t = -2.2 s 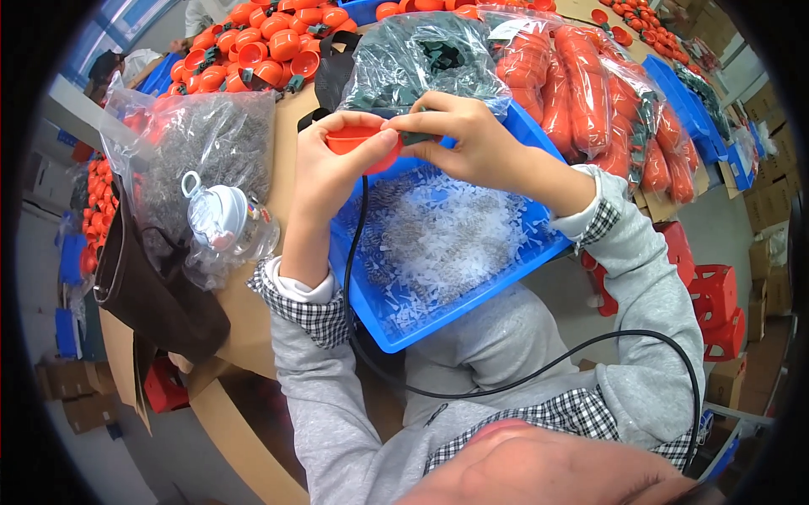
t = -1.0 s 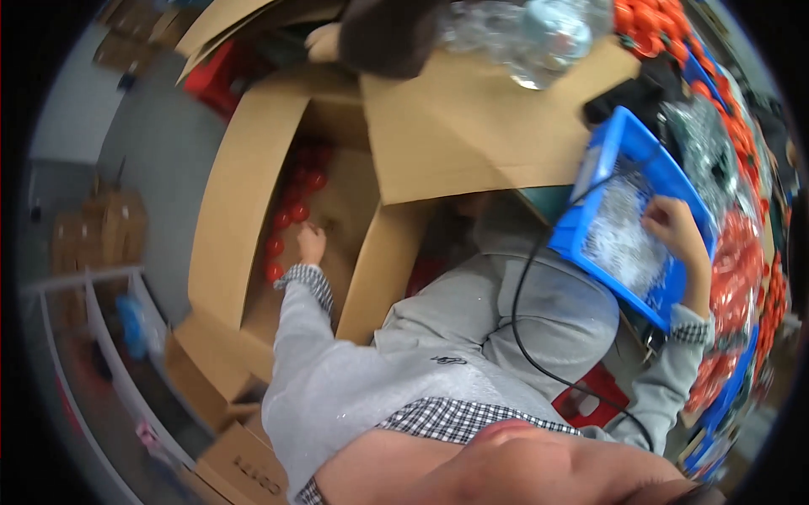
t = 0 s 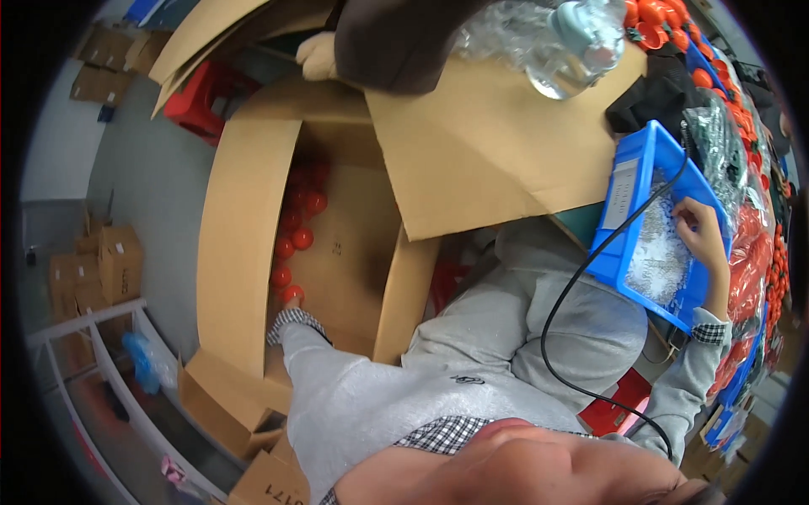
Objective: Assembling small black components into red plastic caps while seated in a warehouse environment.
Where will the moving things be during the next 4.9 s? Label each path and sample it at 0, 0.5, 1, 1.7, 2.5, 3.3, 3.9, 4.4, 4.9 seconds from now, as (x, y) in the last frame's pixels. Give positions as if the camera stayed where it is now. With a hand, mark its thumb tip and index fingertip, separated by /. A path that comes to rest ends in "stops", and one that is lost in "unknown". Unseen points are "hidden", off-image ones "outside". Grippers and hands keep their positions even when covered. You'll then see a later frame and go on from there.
red plastic cap: (292, 294) (335, 258) (474, 243) (745, 225) (741, 229) (738, 223) (726, 224) (721, 221) (734, 218)
left hand: (305, 290)/(282, 293) (336, 253)/(327, 253) (449, 212)/(479, 183) (719, 175)/(711, 179) (716, 187)/(713, 185) (717, 192)/(709, 186) (714, 196)/(702, 191) (710, 192)/(698, 191) (706, 171)/(708, 178)
right hand: (685, 221)/(682, 217) (681, 202)/(681, 200) (703, 189)/(699, 181) (732, 197)/(732, 190) (712, 193)/(711, 189) (672, 222)/(673, 217) (723, 203)/(714, 197) (730, 203)/(730, 190) (723, 206)/(729, 204)

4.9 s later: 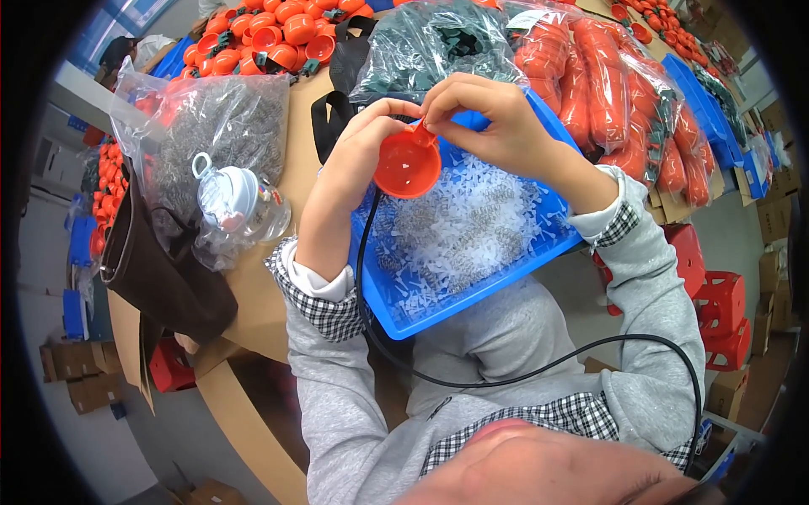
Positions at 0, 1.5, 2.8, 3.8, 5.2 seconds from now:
red plastic cap: (407, 163) (414, 155) (401, 140) (392, 141) (387, 129)
small dark green-black connector: hidden hidden (450, 65) (422, 92) (435, 104)
left hand: (398, 124)/(418, 116) (409, 114)/(429, 114) (381, 98)/(416, 97) (365, 96)/(408, 106) (361, 98)/(389, 98)
right hand: (440, 125)/(438, 117) (453, 75)/(449, 53) (464, 70)/(433, 45) (437, 104)/(409, 84) (428, 125)/(405, 100)

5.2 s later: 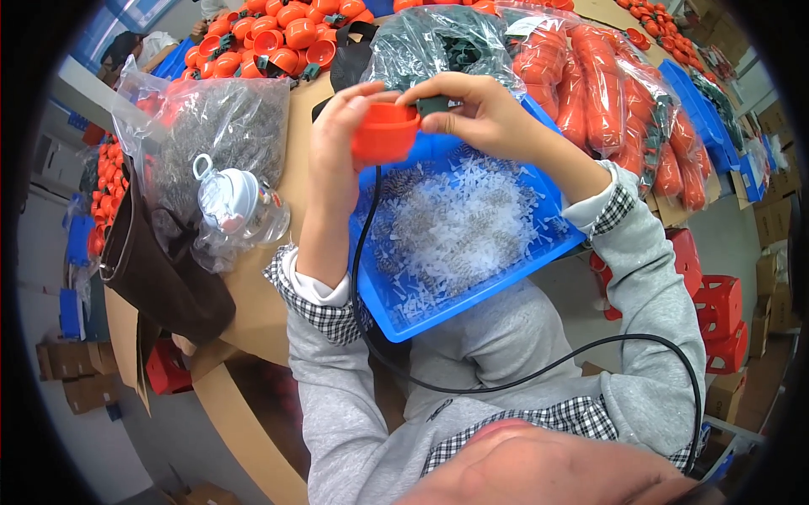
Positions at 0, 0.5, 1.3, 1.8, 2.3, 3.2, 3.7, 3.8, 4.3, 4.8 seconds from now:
red plastic cap: (384, 134) (357, 127) hidden hidden hidden hidden hidden hidden hidden hidden
small dark green-black connector: (432, 109) (404, 114) hidden hidden hidden hidden hidden hidden hidden hidden
red plastic cap: hidden hidden hidden (323, 434) hidden hidden (307, 411) (300, 413) (303, 289) (390, 149)
left hand: (359, 102)/(387, 103) (369, 105)/(359, 100) (256, 360)/(261, 357) (368, 384)/(350, 401) (348, 415)/(336, 413) (330, 427)/(329, 417) (288, 408)/(297, 401) (280, 412)/(289, 399) (253, 271)/(307, 234) (352, 111)/(422, 117)
right hand: (425, 130)/(403, 105) (409, 115)/(391, 102) (462, 190)/(450, 170) (477, 163)/(472, 159) (481, 160)/(478, 157) (465, 160)/(462, 160) (463, 165)/(460, 160) (456, 168)/(454, 162) (421, 147)/(414, 144) (439, 111)/(433, 109)

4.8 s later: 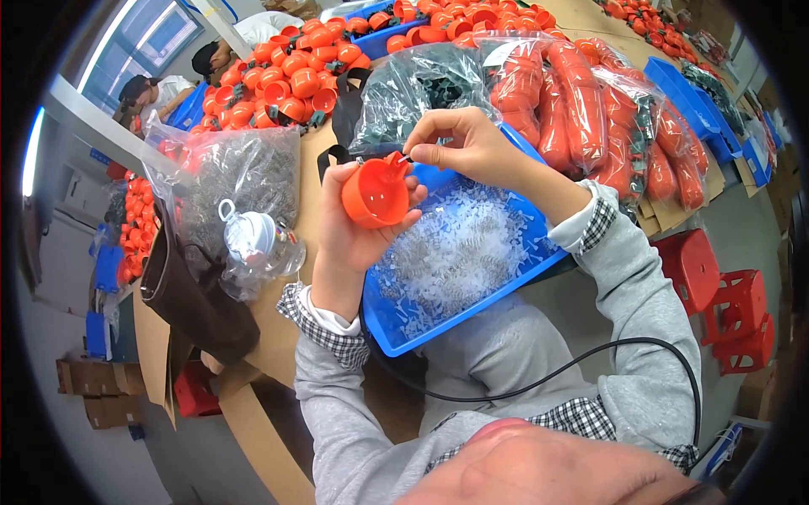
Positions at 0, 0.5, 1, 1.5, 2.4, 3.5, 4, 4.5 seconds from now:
red plastic cap: (377, 192) (375, 198) (380, 204) (400, 187) (378, 190) (392, 217) stops
left hand: (346, 162)/(404, 161) (346, 167)/(403, 165) (354, 170)/(403, 168) (406, 159)/(408, 152) (374, 150)/(390, 152) (399, 165)/(412, 184) stops
right hand: (416, 154)/(412, 153) (412, 164)/(409, 160) (411, 167)/(407, 162) (418, 157)/(432, 147) (429, 221)/(426, 213) (410, 167)/(410, 166) (409, 176)/(407, 167) (412, 168)/(400, 157)

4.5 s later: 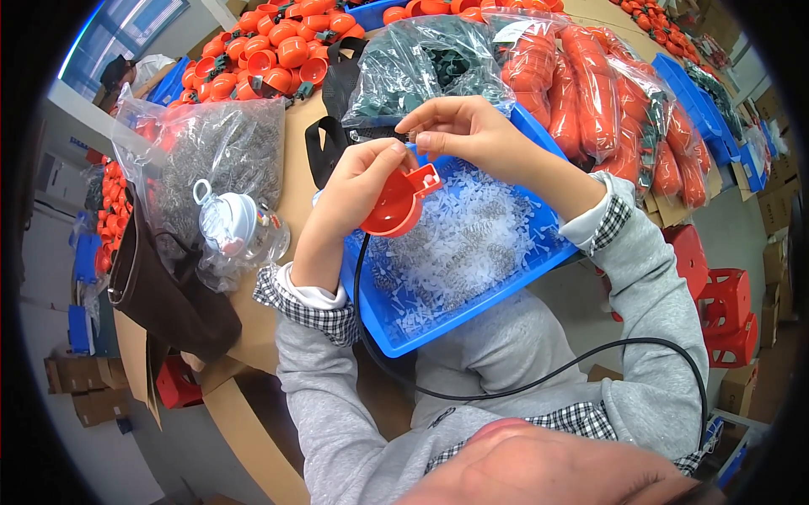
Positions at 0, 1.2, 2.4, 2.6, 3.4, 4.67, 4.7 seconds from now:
red plastic cap: (394, 205) (399, 206) (392, 212) (386, 212) (383, 208) (424, 182) (429, 179)
left hand: (402, 143)/(414, 168) (413, 153)/(416, 171) (404, 153)/(408, 182) (397, 151)/(401, 182) (389, 154)/(395, 181) (434, 143)/(448, 158) (438, 142)/(451, 157)
right hand: (419, 144)/(405, 132) (414, 126)/(431, 164) (417, 142)/(414, 138) (419, 144)/(413, 132) (413, 146)/(410, 136) (450, 122)/(440, 115) (454, 120)/(445, 112)

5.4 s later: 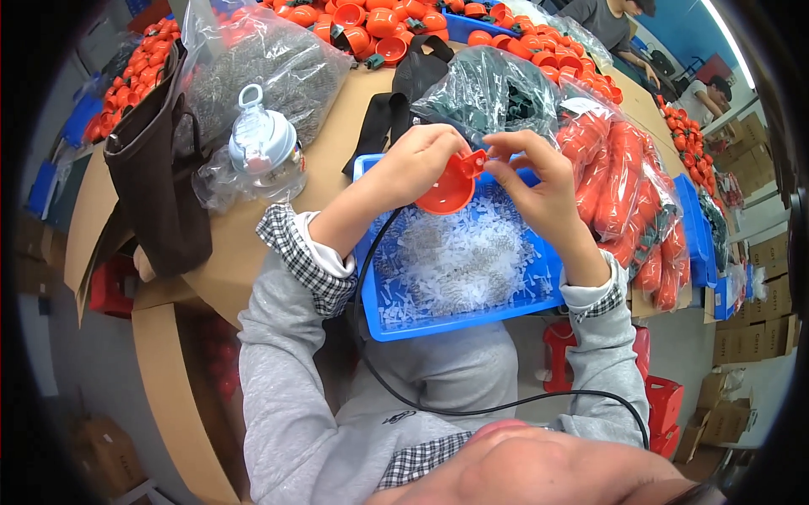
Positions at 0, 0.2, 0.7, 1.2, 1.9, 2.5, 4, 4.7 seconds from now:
red plastic cap: (447, 186) (453, 180) (446, 177) (448, 178) (441, 163) (434, 150) (434, 155) (428, 150)
small dark green-black connector: hidden hidden hidden hidden (509, 97) (495, 121) (473, 136) (478, 144)
left hand: (453, 142)/(463, 157) (461, 150)/(465, 161) (452, 143)/(466, 140) (456, 152)/(473, 145) unknown
right hand: (487, 165)/(487, 149) (486, 163)/(490, 151) (499, 132)/(496, 118) (472, 123)/(467, 102) (523, 92)/(513, 91) (491, 128)/(477, 113) (472, 155)/(458, 123) (467, 163)/(451, 129)

